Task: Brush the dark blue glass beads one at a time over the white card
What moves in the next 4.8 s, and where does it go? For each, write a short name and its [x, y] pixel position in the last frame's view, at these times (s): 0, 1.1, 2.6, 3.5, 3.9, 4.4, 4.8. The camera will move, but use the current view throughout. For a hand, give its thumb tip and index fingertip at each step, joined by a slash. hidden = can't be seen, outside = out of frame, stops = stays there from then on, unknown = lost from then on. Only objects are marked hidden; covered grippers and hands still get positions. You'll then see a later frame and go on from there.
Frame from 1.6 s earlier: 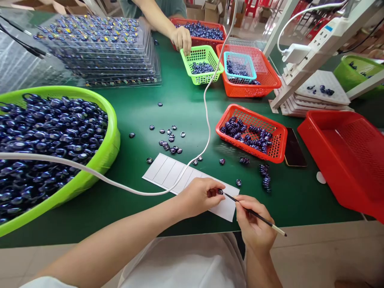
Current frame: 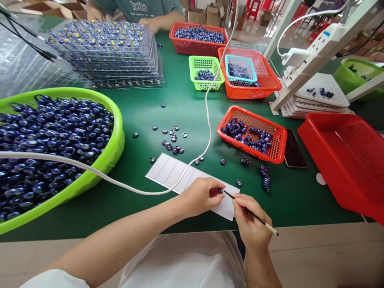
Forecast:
thin black brush with pale end: [251, 212] [267, 212] [245, 183] [269, 206] [267, 207] [258, 213] [257, 213]
dark blue glass bead: [220, 190] [180, 133] stops
dark blue glass bead: [223, 162] hidden hidden [220, 187] stops
left hand: [221, 196]/[227, 190] [225, 174]/[228, 175] [203, 196]/[217, 190] [226, 192]/[226, 189] [226, 193]/[227, 183] [224, 195]/[227, 177] [224, 195]/[228, 177]
right hand: [235, 205]/[235, 203] [252, 202]/[255, 201] [231, 182]/[234, 183] [254, 198]/[260, 199] [251, 199]/[257, 201] [240, 206]/[243, 203] [239, 206]/[242, 204]

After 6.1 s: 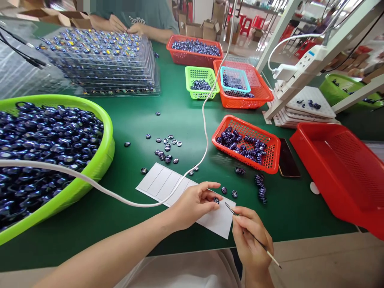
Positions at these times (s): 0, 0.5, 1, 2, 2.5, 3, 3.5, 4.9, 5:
thin black brush with pale end: [253, 235] [247, 224] [266, 225] [271, 225] [271, 222] [242, 201] [241, 199] [256, 214] [258, 213]
dark blue glass bead: [224, 190] [224, 190] [224, 190] [231, 193] [224, 198] [217, 203] [209, 209] hidden hidden
left hand: [220, 208]/[221, 188] [219, 208]/[221, 188] [186, 174]/[195, 170] [224, 192]/[223, 193] [215, 183]/[217, 186] [201, 211]/[208, 214] [204, 209]/[210, 210] [215, 228]/[220, 224] [214, 228]/[220, 223]
right hand: [235, 224]/[236, 223] [232, 216]/[231, 215] [247, 215]/[251, 215] [258, 215]/[260, 215] [258, 212]/[261, 213] [227, 199]/[229, 199] [226, 198]/[228, 199] [242, 209]/[240, 209] [244, 208]/[242, 209]

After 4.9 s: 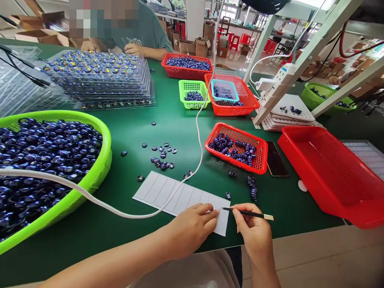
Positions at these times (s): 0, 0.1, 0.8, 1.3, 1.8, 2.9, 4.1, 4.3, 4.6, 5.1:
thin black brush with pale end: [248, 213] [250, 212] [252, 213] [260, 216] [253, 214] [252, 214] [250, 222] [248, 225] stops
left hand: [210, 231]/[215, 227] [210, 230]/[215, 226] [212, 230]/[216, 225] [212, 204]/[217, 204] [214, 205]/[219, 202] [215, 202]/[219, 200] [218, 211]/[215, 203] stops
right hand: [235, 209]/[234, 210] [236, 208]/[235, 210] [238, 209]/[238, 211] [245, 208]/[250, 211] [239, 209]/[245, 210] [241, 208]/[247, 209] [232, 217]/[236, 215] [231, 220]/[234, 216] stops

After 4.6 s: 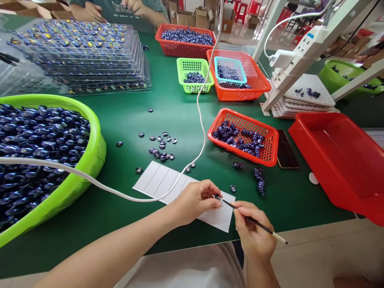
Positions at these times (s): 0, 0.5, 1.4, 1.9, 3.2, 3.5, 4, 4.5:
thin black brush with pale end: [254, 222] [254, 221] [254, 230] [250, 222] [269, 212] [254, 203] [252, 202] [265, 207]
left hand: [223, 206]/[219, 197] [223, 206]/[219, 197] [225, 204]/[218, 197] [225, 205]/[218, 198] [224, 191]/[223, 192] [212, 216]/[211, 222] [214, 222]/[216, 224] [219, 209]/[216, 212]
right hand: [236, 214]/[239, 213] [235, 213]/[238, 212] [235, 219]/[236, 218] [232, 213]/[232, 211] [254, 203]/[256, 202] [240, 200]/[239, 201] [237, 200]/[239, 201] [251, 201]/[254, 202]

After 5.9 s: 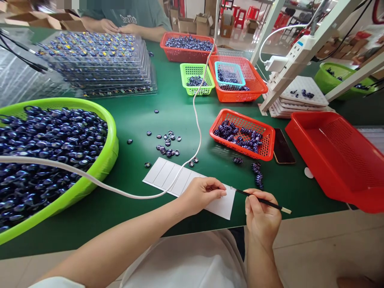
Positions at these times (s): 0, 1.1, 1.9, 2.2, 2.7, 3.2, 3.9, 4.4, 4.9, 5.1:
thin black brush with pale end: [263, 201] [255, 210] [254, 209] [253, 210] [251, 214] [252, 210] [265, 206] [282, 212] [276, 179] [268, 182]
short stack of dark blue beads: [238, 160] [238, 160] [238, 160] [238, 160] [238, 160] [238, 160] [238, 160] [233, 165] [228, 170] [226, 172]
long stack of dark blue beads: [258, 175] [258, 175] [258, 175] [258, 175] [258, 175] [258, 175] [258, 175] [258, 175] [254, 174] [239, 170]
left hand: [226, 193]/[225, 192] [221, 197]/[228, 188] [220, 198]/[229, 188] [220, 198]/[229, 188] [220, 196]/[228, 187] [220, 197]/[229, 186] [197, 164]/[199, 164] [245, 174]/[246, 161] [234, 173]/[246, 168] [226, 180]/[234, 163]
right hand: [251, 194]/[256, 196] [237, 204]/[240, 202] [236, 204]/[238, 202] [236, 205]/[238, 202] [234, 207]/[235, 205] [235, 204]/[236, 202] [251, 199]/[254, 199] [271, 202]/[275, 205] [272, 173]/[271, 172] [265, 177]/[263, 175]

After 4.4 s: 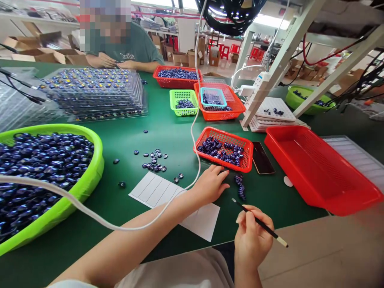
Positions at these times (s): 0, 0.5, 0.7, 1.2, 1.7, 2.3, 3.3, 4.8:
thin black brush with pale end: [260, 222] [254, 189] [247, 193] [247, 205] [243, 209] [239, 209] [223, 204] [229, 210]
short stack of dark blue beads: [216, 179] [212, 184] [210, 186] [204, 193] [207, 193] [202, 193] stops
long stack of dark blue beads: [240, 186] [236, 186] [222, 183] stops
left hand: [228, 186]/[229, 174] [218, 187]/[229, 180] [210, 194]/[217, 176] [202, 199]/[206, 190] [206, 194]/[209, 194] [194, 198]/[198, 197] [190, 219]/[193, 219] [192, 227]/[200, 220]
right hand: [250, 213]/[254, 215] [250, 183]/[250, 183] [243, 188]/[242, 186] [238, 201]/[240, 199] [234, 203]/[236, 202] [227, 205]/[231, 202] [210, 204]/[215, 205] [218, 208]/[221, 210]

